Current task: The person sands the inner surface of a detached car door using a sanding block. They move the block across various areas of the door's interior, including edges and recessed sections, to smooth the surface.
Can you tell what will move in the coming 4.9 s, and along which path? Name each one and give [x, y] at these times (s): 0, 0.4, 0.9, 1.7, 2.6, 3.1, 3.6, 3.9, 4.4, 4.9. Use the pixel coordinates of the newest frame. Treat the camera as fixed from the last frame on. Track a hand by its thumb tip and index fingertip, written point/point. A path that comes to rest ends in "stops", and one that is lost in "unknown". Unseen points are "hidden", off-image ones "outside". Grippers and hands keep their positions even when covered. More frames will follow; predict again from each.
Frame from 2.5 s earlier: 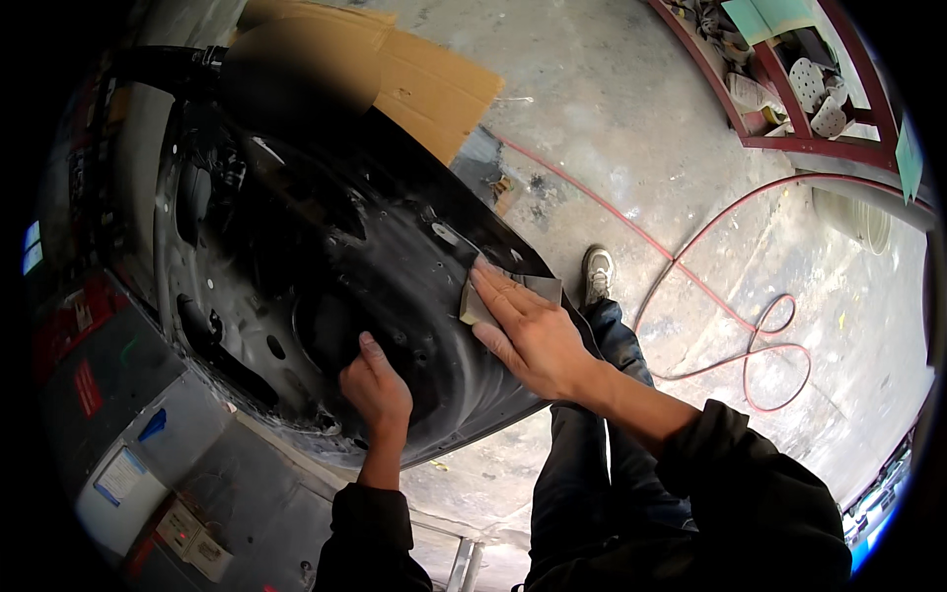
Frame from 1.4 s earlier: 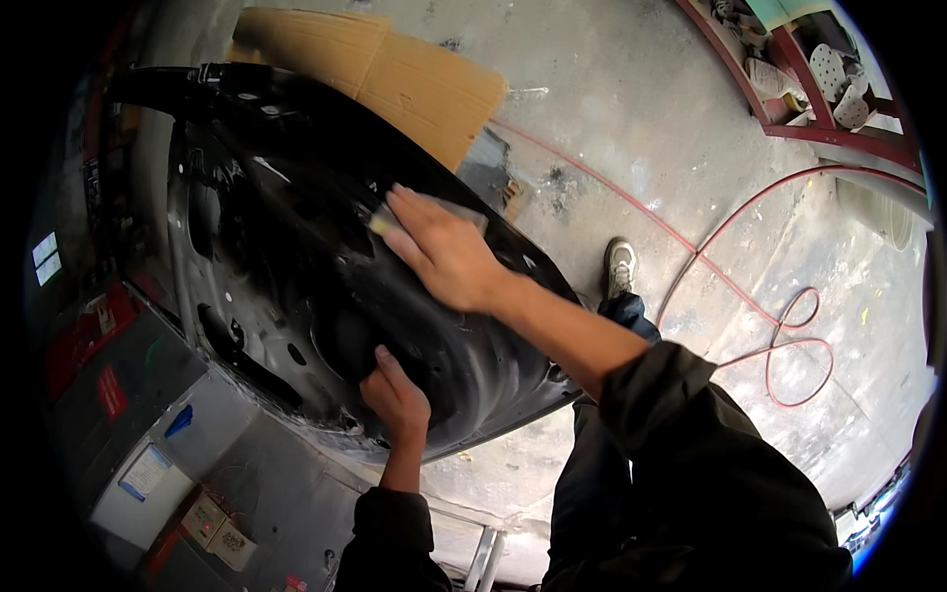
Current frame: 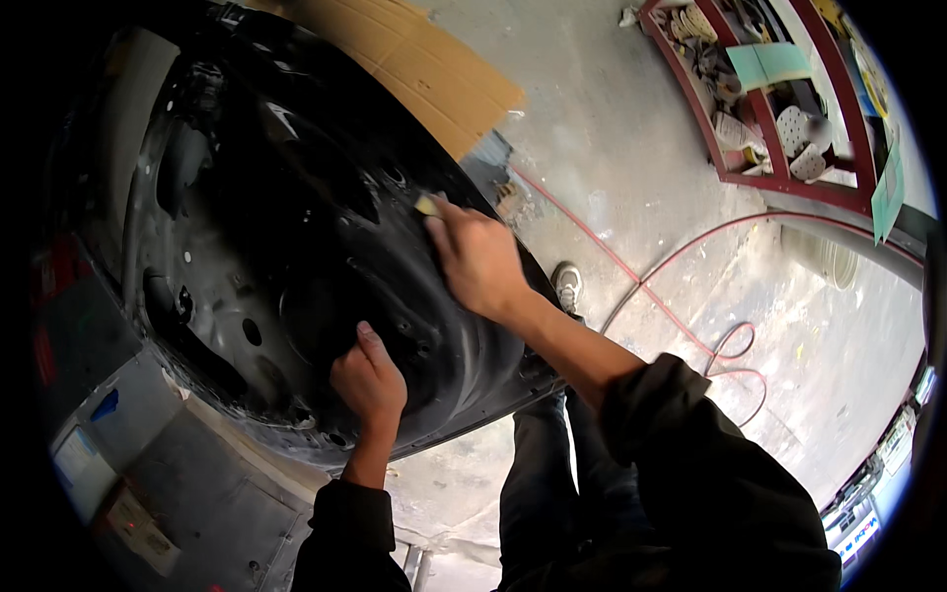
yellow sanding block with gray sandpaper: [438, 209] [469, 251] [479, 246] [584, 297] [566, 316] [526, 245] [559, 272] [561, 346] [503, 415] [556, 371]
left hand: [362, 323]/[378, 354] [361, 320]/[372, 353] [353, 317]/[371, 352] [348, 320]/[363, 360] [361, 308]/[382, 345] [362, 305]/[376, 342] [362, 298]/[382, 336] stops
right hand: [439, 228]/[443, 207] [468, 270]/[470, 245] [453, 267]/[456, 224] [601, 314]/[590, 283] [552, 355]/[531, 321] [522, 291]/[502, 252] [529, 316]/[519, 273] [528, 381]/[529, 344] [489, 436]/[476, 407] [554, 382]/[525, 362]

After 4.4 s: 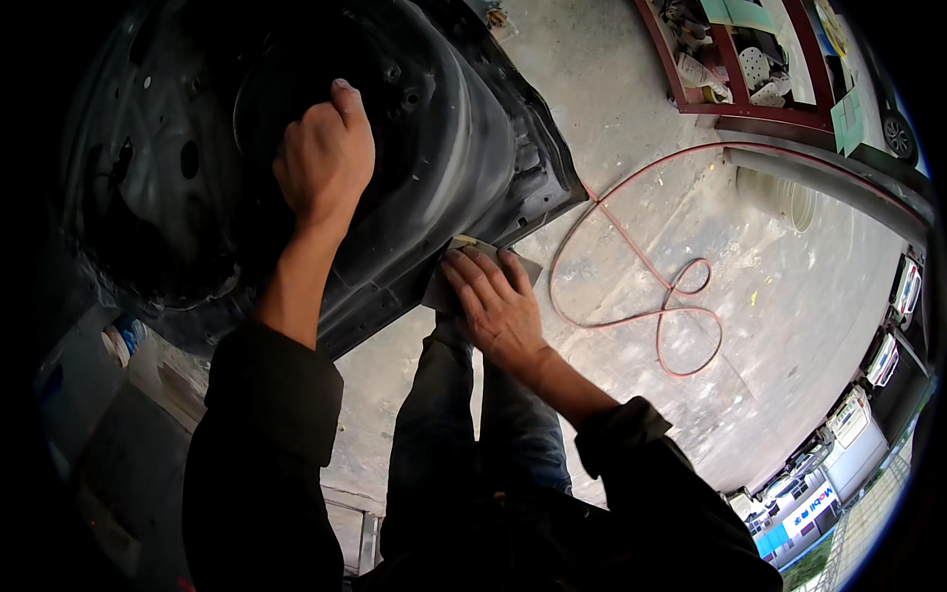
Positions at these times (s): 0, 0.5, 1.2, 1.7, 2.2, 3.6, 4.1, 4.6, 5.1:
yellow sanding block with gray sandpaper: [479, 275] [548, 202] [577, 182] [588, 200] [644, 173] [547, 154] [522, 109] [523, 189] [538, 181]
left hand: [342, 81]/[350, 146] [345, 81]/[351, 146] [348, 78]/[355, 141] [348, 77]/[346, 141] [336, 83]/[342, 152] [323, 83]/[322, 136] [332, 77]/[332, 127] [350, 78]/[354, 137] [348, 79]/[355, 138]
right hand: [461, 309]/[448, 263] [544, 221]/[513, 189] [562, 200]/[536, 167] [573, 224]/[553, 186] [651, 189]/[649, 157] [526, 147]/[549, 140] [507, 107]/[536, 103] [510, 192]/[537, 191] [524, 170]/[540, 159]

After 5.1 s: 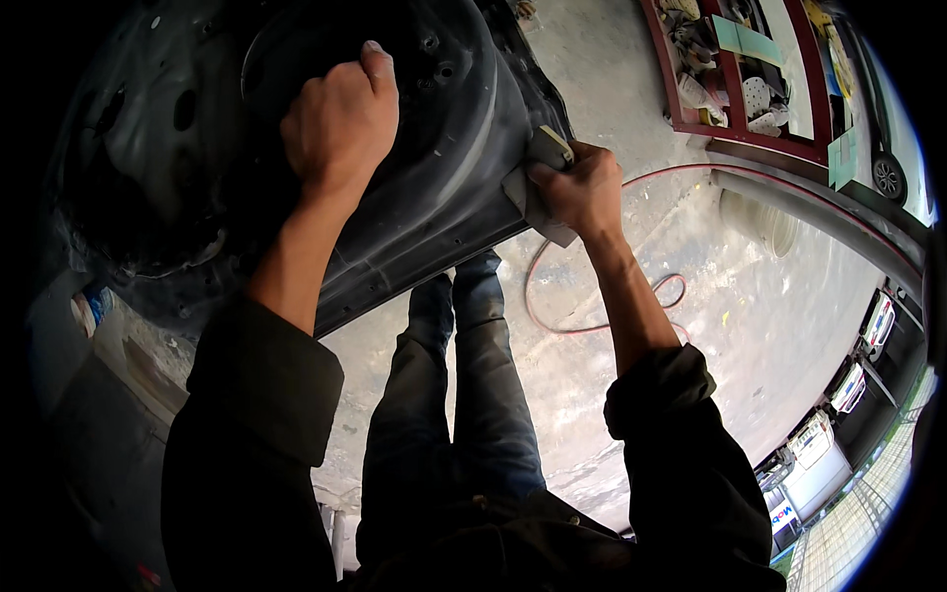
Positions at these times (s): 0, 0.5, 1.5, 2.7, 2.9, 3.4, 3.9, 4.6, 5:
yellow sanding block with gray sandpaper: [543, 181] [586, 176] [649, 176] [578, 211] [562, 177] [621, 245] [571, 164] [569, 160] [574, 169]
left hand: [374, 45]/[366, 110] [374, 51]/[366, 115] [374, 54]/[365, 121] [348, 64]/[342, 131] [367, 60]/[358, 125] [347, 55]/[335, 119] [356, 55]/[348, 121] [357, 50]/[347, 119] [357, 54]/[354, 123]
right hand: [532, 167]/[546, 159] [570, 147]/[585, 150] [644, 158]/[652, 151] [558, 235]/[562, 185] [556, 203]/[566, 159] [634, 240]/[639, 229] [554, 154]/[578, 158] [542, 177]/[563, 136] [556, 186]/[566, 159]

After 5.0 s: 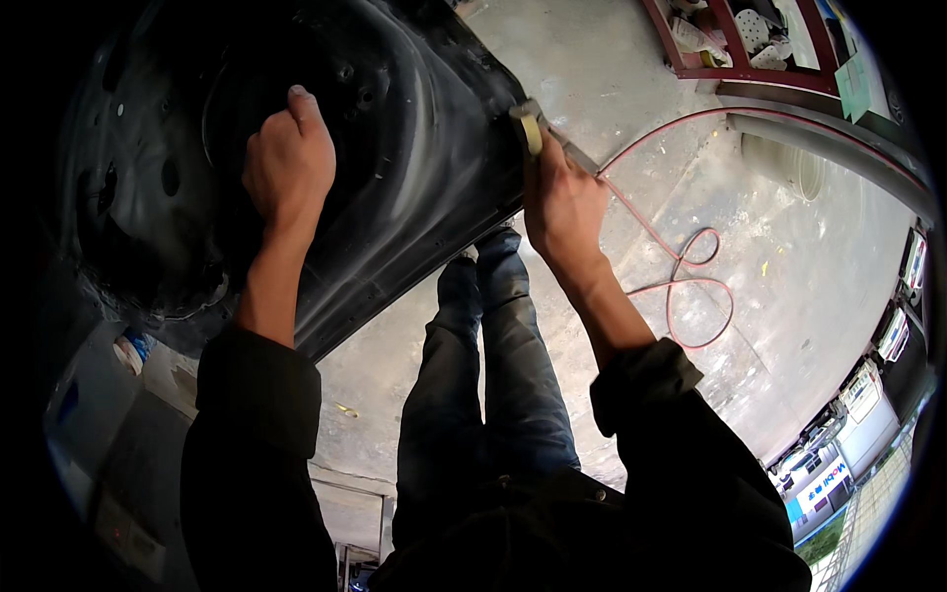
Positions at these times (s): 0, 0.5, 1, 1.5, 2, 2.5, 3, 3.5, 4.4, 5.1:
yellow sanding block with gray sandpaper: [547, 141] [575, 241] [566, 202] [552, 150] [524, 142] [597, 131] [580, 99] [584, 88] [521, 73] [536, 118]
left hand: [297, 87]/[318, 147] [301, 84]/[320, 144] [306, 87]/[321, 143] [303, 78]/[323, 138] [303, 83]/[319, 145] [307, 83]/[324, 139] [314, 84]/[330, 140] [305, 111]/[320, 164] stops
right hand: [532, 162]/[537, 131] [588, 246]/[590, 222] [549, 227]/[540, 189] [532, 188]/[531, 139] [504, 184]/[492, 138] [596, 134]/[582, 112] [580, 129]/[569, 80] [591, 74]/[581, 63] [495, 78]/[506, 73] [540, 145]/[500, 122]

